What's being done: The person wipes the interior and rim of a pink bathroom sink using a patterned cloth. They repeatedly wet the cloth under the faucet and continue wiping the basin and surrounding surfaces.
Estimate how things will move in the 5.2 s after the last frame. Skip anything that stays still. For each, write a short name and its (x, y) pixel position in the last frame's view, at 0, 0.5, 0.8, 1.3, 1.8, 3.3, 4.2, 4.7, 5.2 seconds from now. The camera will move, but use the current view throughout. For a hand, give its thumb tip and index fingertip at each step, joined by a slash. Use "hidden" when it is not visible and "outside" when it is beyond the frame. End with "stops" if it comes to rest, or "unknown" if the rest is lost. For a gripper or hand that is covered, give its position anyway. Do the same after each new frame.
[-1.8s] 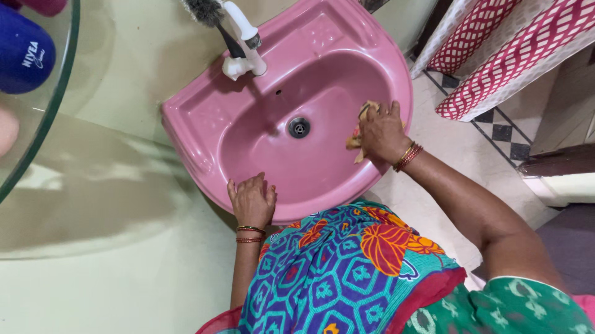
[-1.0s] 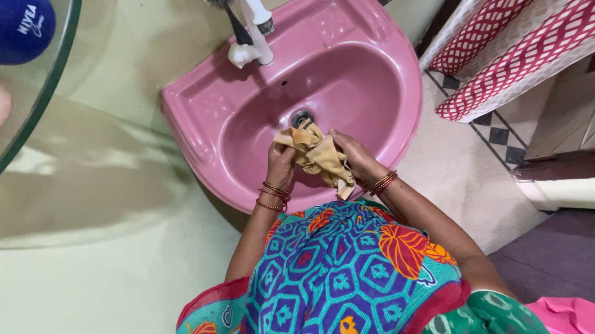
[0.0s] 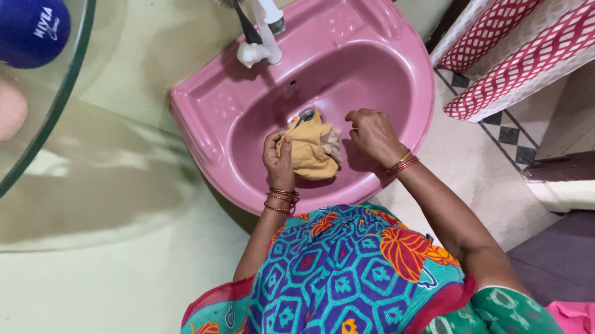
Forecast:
tan patterned cloth: (311, 147) (312, 142) (293, 130) (318, 133) (321, 134) (323, 130) (304, 98) (321, 57) (333, 33)
left hand: (288, 137)/(287, 133) (292, 137)/(277, 124) (284, 133)/(283, 118) (298, 139)/(299, 119) (294, 135)/(298, 118) (345, 163)/(339, 132) (327, 123)/(322, 93) (348, 77)/(340, 52) (357, 56)/(352, 34)
right hand: (346, 132)/(344, 118) (310, 141)/(311, 123) (296, 155)/(297, 137) (318, 119)/(320, 120) (321, 107)/(326, 113) (352, 159)/(352, 150) (321, 103)/(329, 97) (313, 42)/(328, 38) (317, 26)/(323, 23)

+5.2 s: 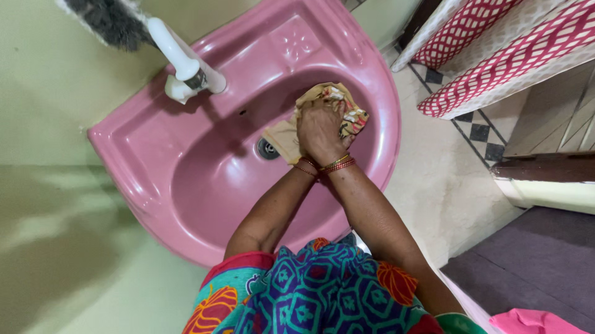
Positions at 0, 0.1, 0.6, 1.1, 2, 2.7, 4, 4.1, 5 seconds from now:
tan patterned cloth: (318, 119) (320, 123) (273, 146) (266, 168) (258, 195) (258, 199) (280, 166) stops
left hand: (346, 138)/(338, 114) (347, 144)/(343, 117) (301, 161)/(293, 133) (302, 182)/(288, 152) (299, 208)/(288, 183) (300, 217)/(290, 193) (316, 191)/(305, 162) (314, 189)/(305, 159) (303, 201)/(300, 179)
right hand: (301, 118)/(307, 112) (305, 119)/(309, 116) (300, 136)/(305, 132) (295, 158)/(294, 144) (292, 193)/(288, 178) (293, 199)/(288, 190) (287, 168)/(291, 151) (281, 163)/(289, 149) (279, 174)/(287, 157)

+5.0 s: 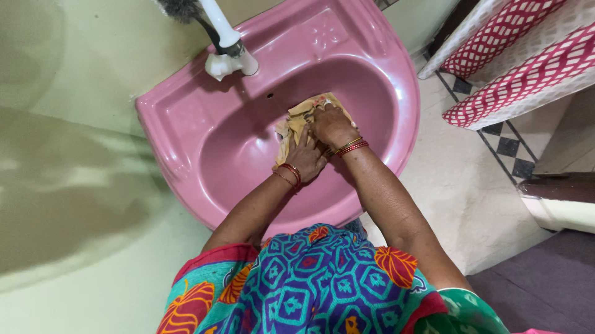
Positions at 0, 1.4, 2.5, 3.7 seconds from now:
tan patterned cloth: (307, 123) (291, 128) (310, 37) (309, 44)
left hand: (325, 159)/(325, 140) (301, 151)/(304, 142) (289, 98)/(285, 67) (293, 111)/(288, 81)
right hand: (310, 127)/(319, 114) (316, 141)/(310, 134) (289, 68)/(285, 39) (293, 82)/(284, 58)

